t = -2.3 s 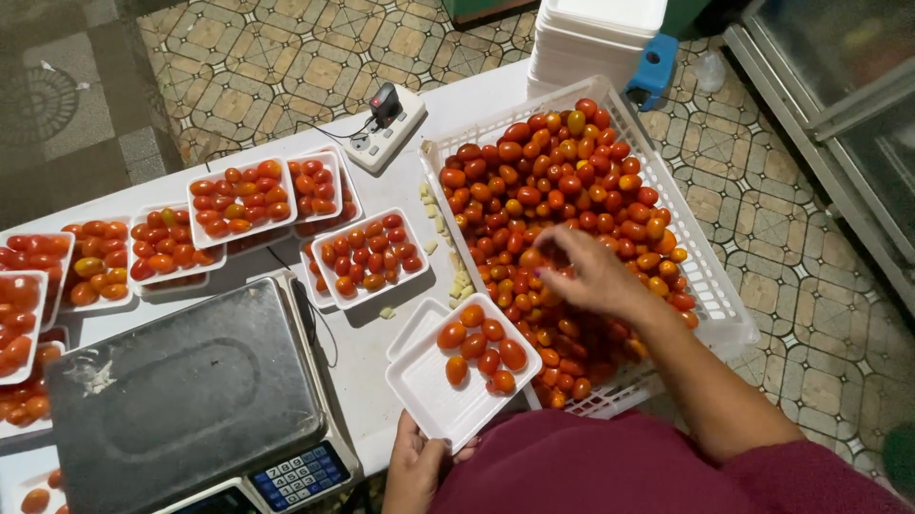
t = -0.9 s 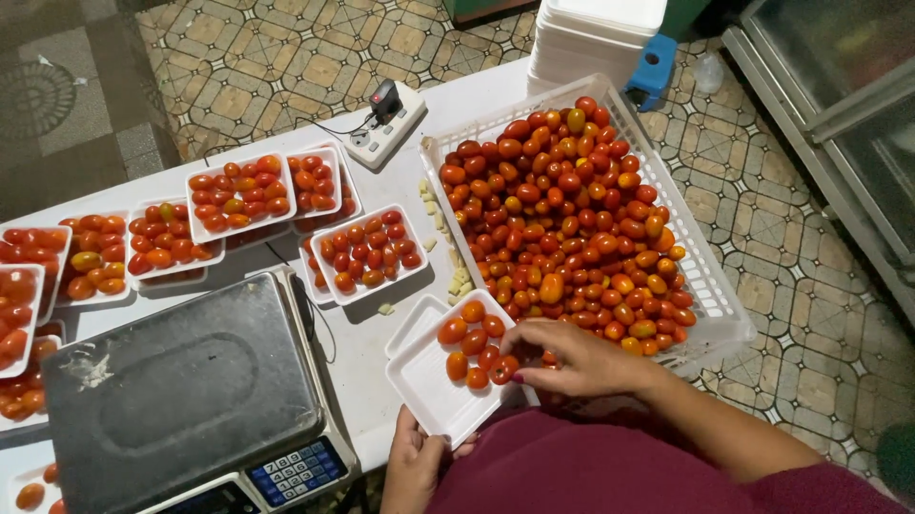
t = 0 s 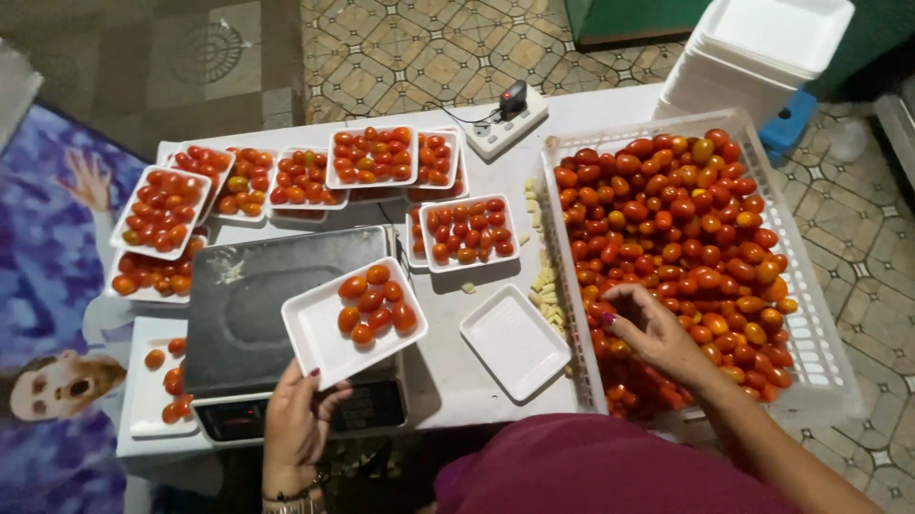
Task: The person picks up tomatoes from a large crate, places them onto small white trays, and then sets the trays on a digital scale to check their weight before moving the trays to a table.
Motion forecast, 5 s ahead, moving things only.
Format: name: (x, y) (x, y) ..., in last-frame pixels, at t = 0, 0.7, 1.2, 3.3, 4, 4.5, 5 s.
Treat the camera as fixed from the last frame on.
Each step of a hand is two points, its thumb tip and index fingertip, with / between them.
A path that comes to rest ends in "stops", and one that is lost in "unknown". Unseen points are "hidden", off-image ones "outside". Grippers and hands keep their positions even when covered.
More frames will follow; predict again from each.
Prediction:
white foam tray of tomatoes: (355, 321) (288, 299) stops
oblong red cherry tomato: (600, 313) (595, 330) (507, 382) hidden hidden hidden hidden
red cherry tomato: hidden hidden hidden hidden (678, 218) (669, 217) (496, 308)
left hand: (319, 374)/(320, 350) (228, 328)/(229, 326) (467, 405)/(463, 368) unknown
right hand: (613, 321)/(604, 302) (607, 340)/(595, 321) (515, 383)/(504, 361) (576, 296)/(571, 284) (672, 230)/(684, 208) (676, 228)/(670, 216) (511, 311)/(490, 306)

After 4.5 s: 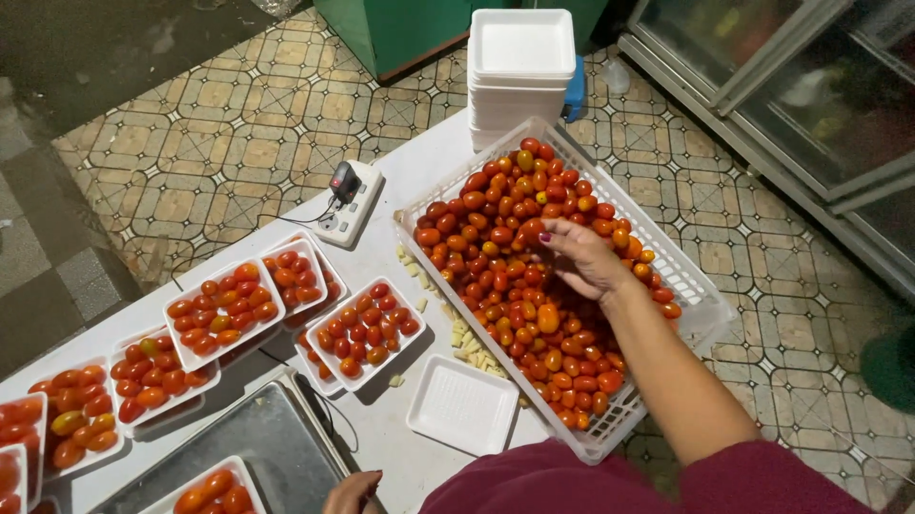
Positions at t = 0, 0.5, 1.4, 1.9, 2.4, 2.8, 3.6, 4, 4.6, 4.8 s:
red cherry tomato: (532, 231) (435, 401) outside (174, 513) outside stops
red cherry tomato: hidden (427, 429) (429, 402) (429, 392) (423, 409) (384, 489) outside outside outside outside
left hand: (373, 485)/(384, 473) (420, 426)/(421, 395) outside/(184, 511) outside/(163, 506) outside outside/(379, 474) outside outside outside outside
right hand: (542, 240)/(532, 229) (450, 398)/(429, 398) (434, 406)/(423, 395) (441, 391)/(425, 382) (433, 412)/(419, 392) (397, 481)/(390, 465) (402, 459)/(387, 452) (412, 447)/(401, 445) (503, 235)/(496, 224) (487, 228)/(487, 214)

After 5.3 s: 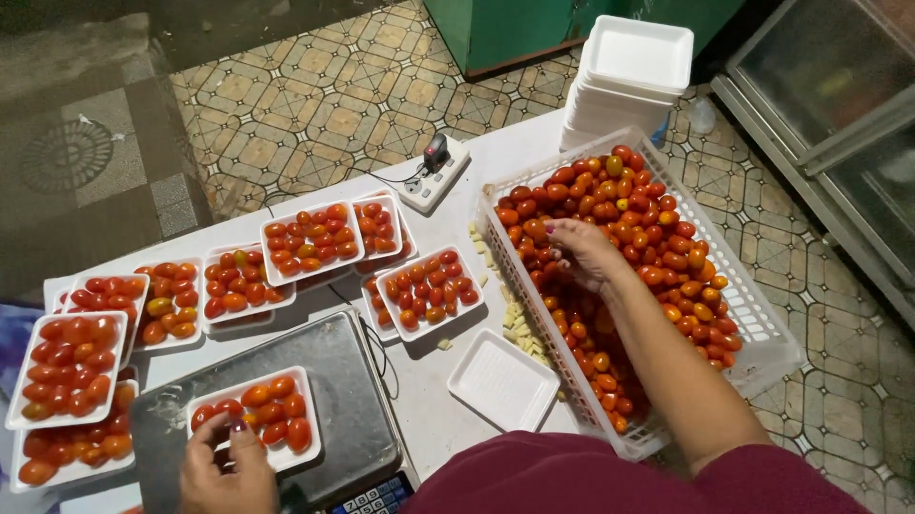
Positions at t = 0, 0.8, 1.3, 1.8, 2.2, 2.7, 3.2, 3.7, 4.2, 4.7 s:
orange-red cherry tomato: (539, 228) (458, 412) (398, 446) (236, 453) (225, 429) stops
orange-red cherry tomato: hidden hidden hidden hidden hidden hidden (474, 314) (424, 413) (205, 437) (213, 431)
left hand: (241, 431)/(226, 418) (463, 418)/(464, 399) (399, 445)/(402, 432) (235, 463)/(228, 462) (228, 435)/(222, 436) (231, 427)/(223, 429) (338, 407)/(341, 388) (429, 422)/(431, 410) (218, 454)/(204, 447) (225, 440)/(206, 434)
right hand: (548, 233)/(542, 227) (494, 335)/(485, 331) (592, 216)/(591, 190) (588, 215)/(599, 195) (599, 208)/(603, 205) (592, 206)/(598, 188) (486, 323)/(469, 308) (433, 424)/(412, 408) (444, 369)/(436, 362) (445, 371)/(433, 362)

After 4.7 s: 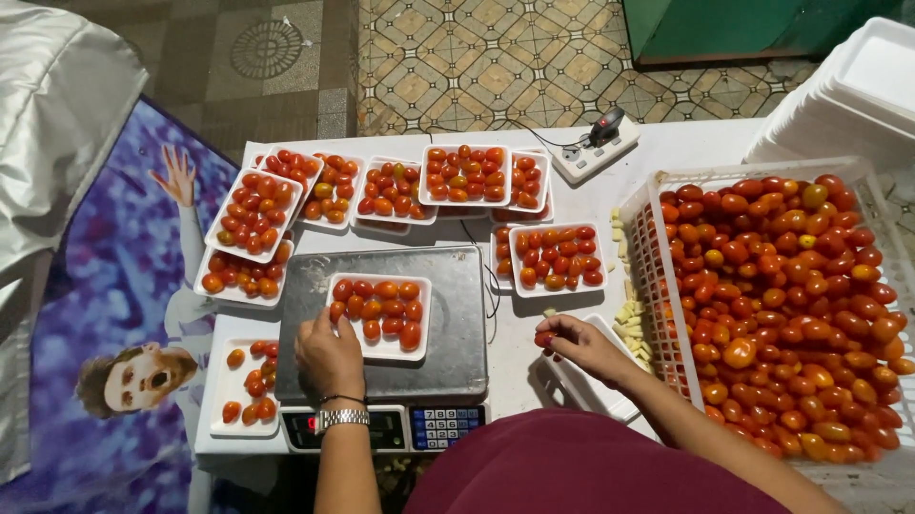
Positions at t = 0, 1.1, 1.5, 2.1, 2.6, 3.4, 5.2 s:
red cherry tomato: (543, 338) (530, 371) (449, 331) (350, 329) (331, 330) (333, 327) hidden
left hand: (343, 321)/(331, 310) (531, 382)/(528, 371) (457, 346)/(454, 328) (352, 342)/(341, 324) (319, 337)/(331, 322) (325, 333)/(336, 325) unknown
right hand: (547, 340)/(537, 328) (538, 365)/(532, 356) (543, 343)/(532, 341) (543, 343)/(533, 344) (542, 344)/(531, 345) (542, 346)/(532, 347) (769, 233)/(774, 209)

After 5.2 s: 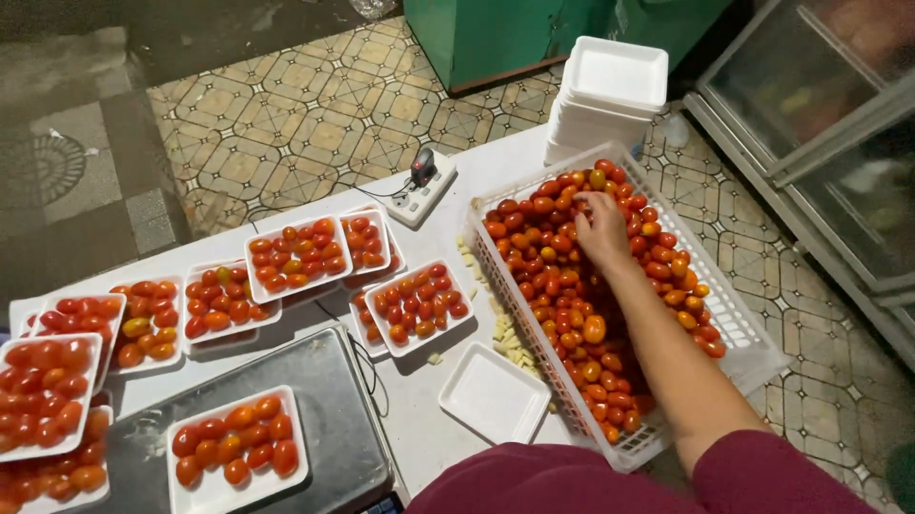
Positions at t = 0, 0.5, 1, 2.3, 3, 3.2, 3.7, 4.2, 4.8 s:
plump orange-red cherry tomato: hidden (538, 206) (507, 267) (219, 472) (219, 469) (216, 474) stops
small orange cherry tomato: hidden hidden hidden (438, 397) (437, 398) (436, 405) (435, 432) (294, 455) (240, 464)
right hand: (579, 216)/(574, 197) (539, 215)/(541, 196) (516, 259)/(495, 271) (440, 399)/(435, 396) (442, 402)/(435, 394) (440, 406)/(434, 399) (441, 433)/(440, 427) (438, 416)/(431, 418) (438, 413)/(429, 418)

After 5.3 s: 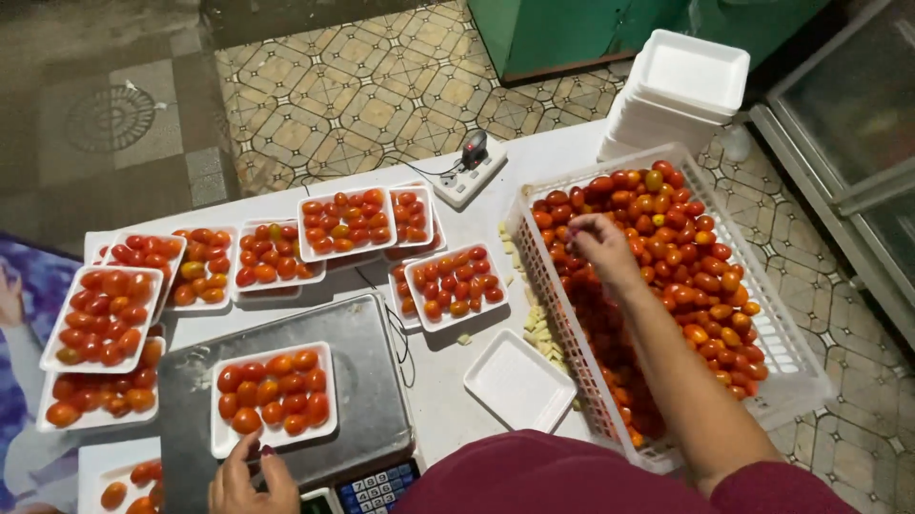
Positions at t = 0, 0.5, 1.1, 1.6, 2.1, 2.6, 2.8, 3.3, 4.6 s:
white foam tray of tomatoes: (273, 398) (273, 398) (273, 398) (273, 398) (273, 398) (280, 395) (273, 397) (277, 389) (244, 255)
oblong red cherry tomato: hidden (563, 211) (530, 265) (434, 434) (387, 444) (352, 393) (343, 402) (345, 402) (431, 403)
left hand: (264, 457)/(254, 436) (364, 456)/(366, 437) (415, 454)/(412, 432) (422, 468)/(400, 436) (270, 485)/(253, 460) (221, 453)/(230, 429) (224, 449)/(229, 427) (225, 431)/(229, 412) (208, 298)/(206, 281)
right hand: (572, 239)/(569, 232) (559, 211)/(567, 203) (538, 275)/(526, 266) (436, 443)/(426, 431) (390, 449)/(379, 428) (355, 396)/(349, 396) (343, 402)/(338, 401) (345, 402)/(339, 399) (431, 405)/(425, 401)

